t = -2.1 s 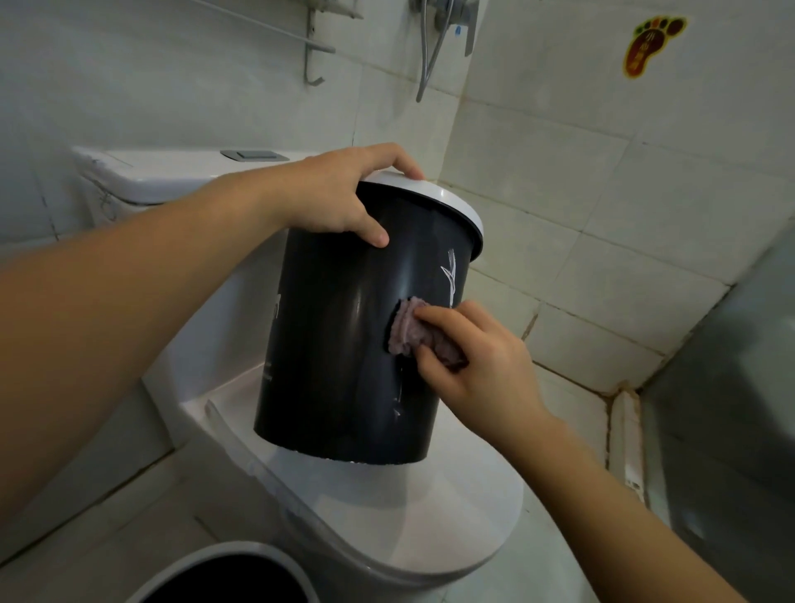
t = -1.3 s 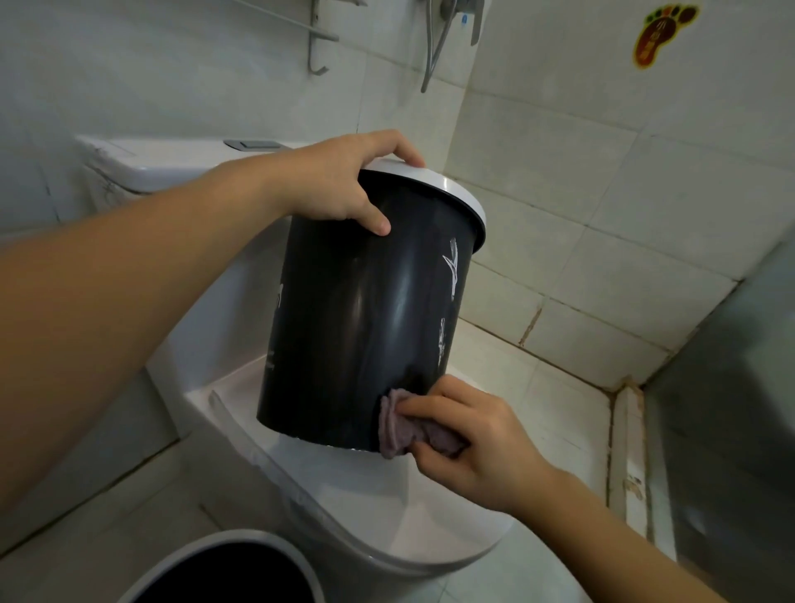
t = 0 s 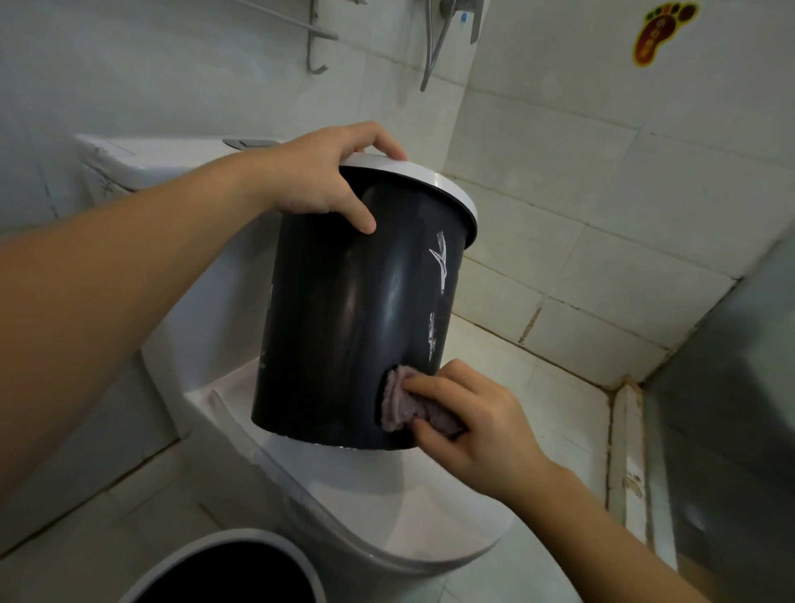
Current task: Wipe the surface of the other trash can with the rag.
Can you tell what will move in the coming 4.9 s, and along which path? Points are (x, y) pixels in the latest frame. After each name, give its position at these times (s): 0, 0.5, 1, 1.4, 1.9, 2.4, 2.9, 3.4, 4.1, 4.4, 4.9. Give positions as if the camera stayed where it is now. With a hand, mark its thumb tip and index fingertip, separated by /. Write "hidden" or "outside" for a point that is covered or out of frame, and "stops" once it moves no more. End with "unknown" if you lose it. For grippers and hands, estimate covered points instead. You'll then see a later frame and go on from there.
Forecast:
black trash can with white rim: (356, 305) (360, 307) (360, 309) (377, 312) (376, 316) stops
mauve cleaning rag: (411, 404) (413, 398) (403, 410) (407, 409) (440, 272) (439, 266) (522, 255) (477, 283) (510, 274) (470, 279) (476, 254)
left hand: (372, 232)/(404, 166) (392, 242)/(409, 168) (402, 253)/(447, 169) (412, 255)/(451, 172) (411, 246)/(450, 177) (407, 240)/(452, 180) (406, 230)/(454, 173) (412, 232)/(459, 172) (415, 232)/(461, 171) (408, 228)/(453, 169) (432, 230)/(457, 178)
right hand: (413, 411)/(404, 379) (415, 404)/(409, 371) (405, 419)/(397, 383) (405, 418)/(403, 379) (442, 281)/(438, 247) (442, 275)/(435, 241) (514, 263)/(539, 238) (458, 290)/(474, 261) (508, 286)/(523, 258) (457, 288)/(469, 257) (462, 264)/(489, 224)

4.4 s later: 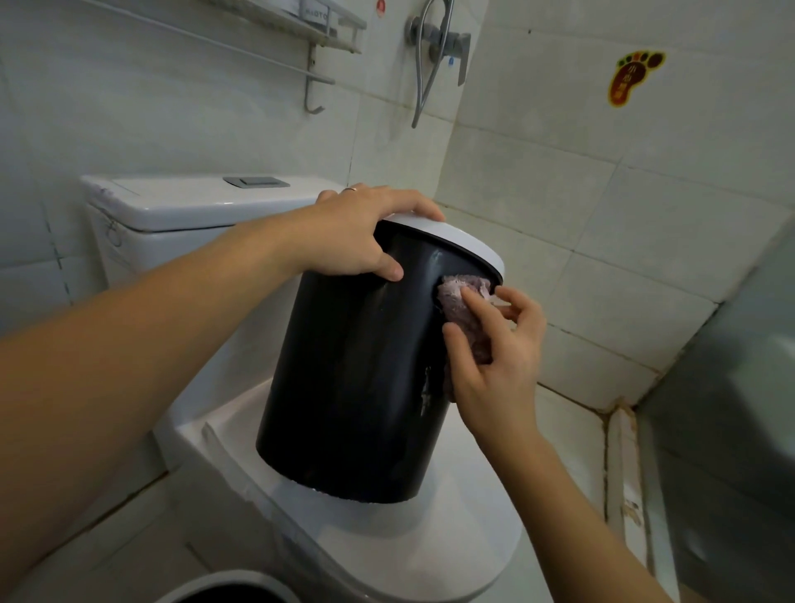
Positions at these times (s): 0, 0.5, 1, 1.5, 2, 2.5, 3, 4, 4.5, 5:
black trash can with white rim: (371, 357) (375, 357) (375, 355) (371, 354) (370, 352) (363, 348) (359, 345) (357, 342) (356, 338) (353, 333)
mauve cleaning rag: (463, 313) (469, 289) (479, 294) (473, 286) (476, 286) (452, 292) (423, 327) (392, 396) (384, 415) (365, 456)
left hand: (403, 266)/(445, 211) (426, 268)/(449, 219) (424, 272)/(448, 224) (409, 272)/(436, 223) (407, 265)/(431, 218) (399, 275)/(423, 220) (392, 275)/(413, 217) (384, 279)/(407, 216) (383, 275)/(404, 212) (375, 270)/(395, 210)
right hand: (451, 323)/(461, 292) (455, 299)/(480, 261) (478, 300)/(487, 268) (468, 291)/(478, 253) (470, 291)/(482, 264) (453, 300)/(458, 265) (428, 337)/(426, 302) (410, 407)/(396, 375) (403, 426)/(388, 395) (383, 465)/(367, 439)

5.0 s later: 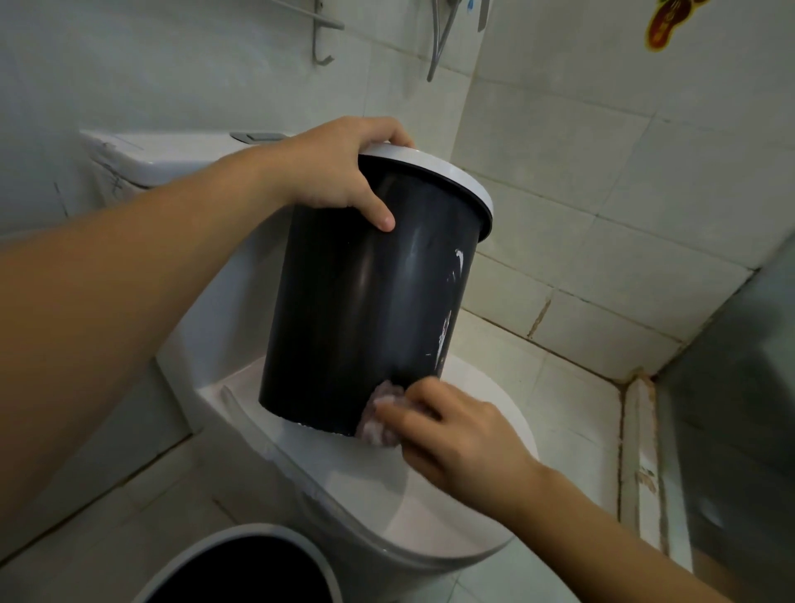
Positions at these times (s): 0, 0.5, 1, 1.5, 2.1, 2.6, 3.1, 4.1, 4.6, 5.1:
black trash can with white rim: (369, 293) (368, 294) (370, 296) (374, 298) (380, 299) (377, 305) (376, 309) stops
mauve cleaning rag: (383, 418) (403, 396) (420, 382) (422, 386) (406, 403) (443, 286) (450, 258) (475, 233) (472, 232) (456, 262)
left hand: (391, 227)/(412, 160) (387, 228)/(405, 163) (381, 223)/(393, 164) (430, 237)/(426, 165) (414, 230)/(422, 161) (412, 239)/(422, 167) (413, 238)/(424, 165) (408, 232)/(426, 171) (406, 235)/(424, 171) (392, 229)/(409, 166)
right hand: (401, 426)/(385, 401) (419, 408)/(405, 374) (414, 402)/(425, 357) (421, 401)/(426, 364) (408, 420)/(406, 381) (439, 302)/(450, 268) (445, 273)/(456, 242) (464, 237)/(472, 215) (461, 237)/(470, 210) (452, 272)/(457, 242)

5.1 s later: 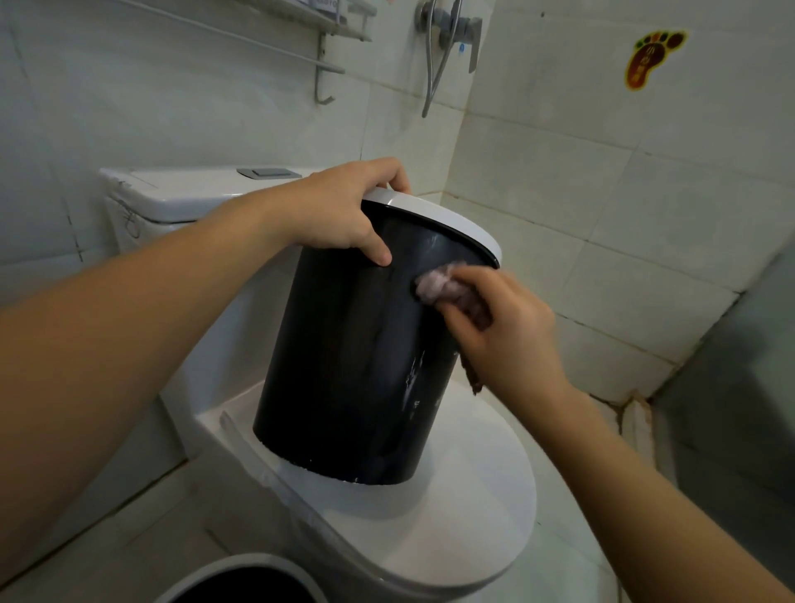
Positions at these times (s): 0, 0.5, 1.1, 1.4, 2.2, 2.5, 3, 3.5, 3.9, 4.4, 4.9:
mauve cleaning rag: (450, 292) (447, 313) (451, 309) (435, 349) (454, 349) (441, 359) (423, 355) (425, 357) (427, 364) (421, 388) (431, 386)
left hand: (389, 261)/(404, 204) (386, 260)/(400, 201) (401, 278)/(410, 201) (406, 281)/(422, 203) (400, 277)/(442, 197) (400, 274)/(436, 193) (397, 275)/(422, 190) (396, 274)/(418, 189) stops
right hand: (445, 302)/(450, 273) (444, 324)/(449, 295) (442, 320)/(452, 293) (431, 359)/(436, 331) (445, 354)/(455, 326) (434, 368)/(441, 339) (422, 365)/(425, 334) (423, 366)/(426, 338) (425, 373)/(428, 346) (425, 399)/(423, 372) (435, 397)/(431, 371)

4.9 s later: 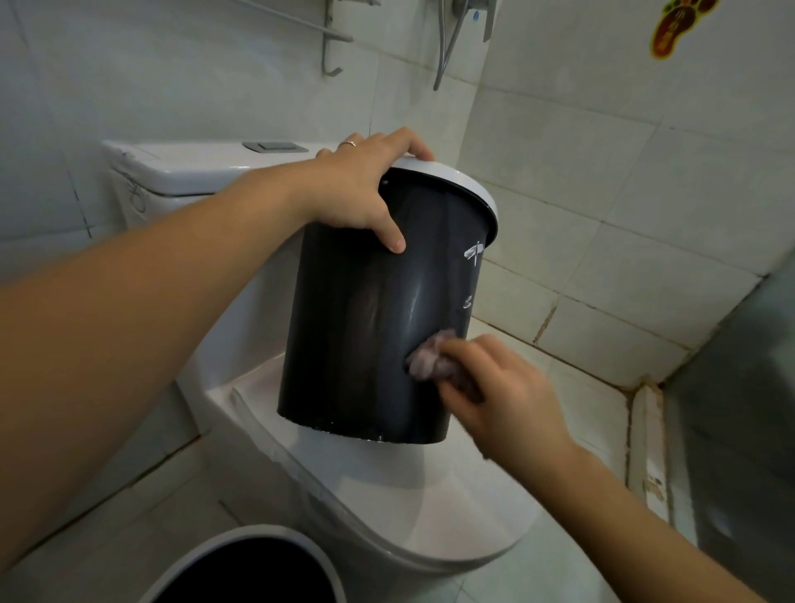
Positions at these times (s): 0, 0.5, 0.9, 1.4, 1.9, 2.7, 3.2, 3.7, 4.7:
black trash can with white rim: (380, 301) (380, 305) (385, 314) (381, 315) (384, 317) (381, 317) (384, 318) (389, 320) (401, 315)
mauve cleaning rag: (440, 363) (432, 367) (523, 253) (479, 285) (477, 294) (464, 289) (449, 291) (455, 285) (459, 282)
left hand: (404, 244)/(426, 159) (404, 250)/(428, 160) (414, 255)/(444, 164) (410, 253)/(439, 161) (415, 255)/(443, 164) (410, 252)/(439, 162) (414, 253)/(445, 162) (418, 258)/(449, 167) (433, 243)/(469, 176)
right hand: (444, 374)/(441, 348) (437, 379)/(434, 348) (510, 239)/(530, 227) (480, 288)/(492, 240) (487, 297)/(497, 285) (475, 315)/(482, 258) (469, 297)/(478, 293) (457, 294)/(466, 264) (446, 293)/(471, 255)

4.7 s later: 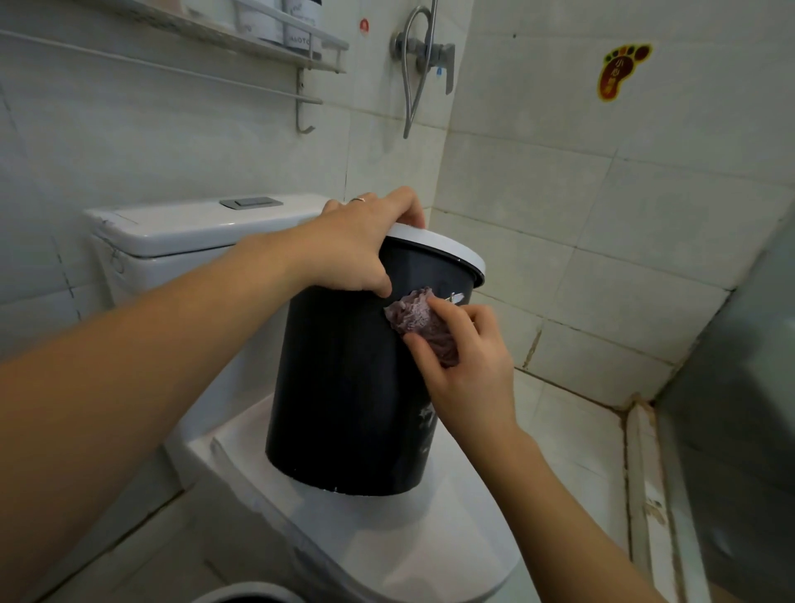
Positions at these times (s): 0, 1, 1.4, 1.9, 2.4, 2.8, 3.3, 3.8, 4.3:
black trash can with white rim: (368, 358) (358, 363) (350, 360) stops
mauve cleaning rag: (421, 323) (424, 294) (440, 289) (437, 285) (404, 336) (402, 320) (400, 320) (394, 348) (393, 354)
left hand: (394, 289)/(422, 227) (377, 301)/(424, 233) (360, 291)/(404, 230) (383, 288)/(410, 223) (376, 289)/(415, 220) (375, 293)/(416, 225) (376, 298)/(418, 226) (383, 285)/(409, 221) (387, 287)/(410, 224)
right hand: (410, 334)/(430, 297) (418, 302)/(432, 276) (432, 293)/(446, 268) (425, 290)/(441, 263) (413, 341)/(414, 310) (408, 328)/(409, 293) (409, 328)/(407, 293) (406, 354)/(404, 324) (403, 360)/(402, 330)

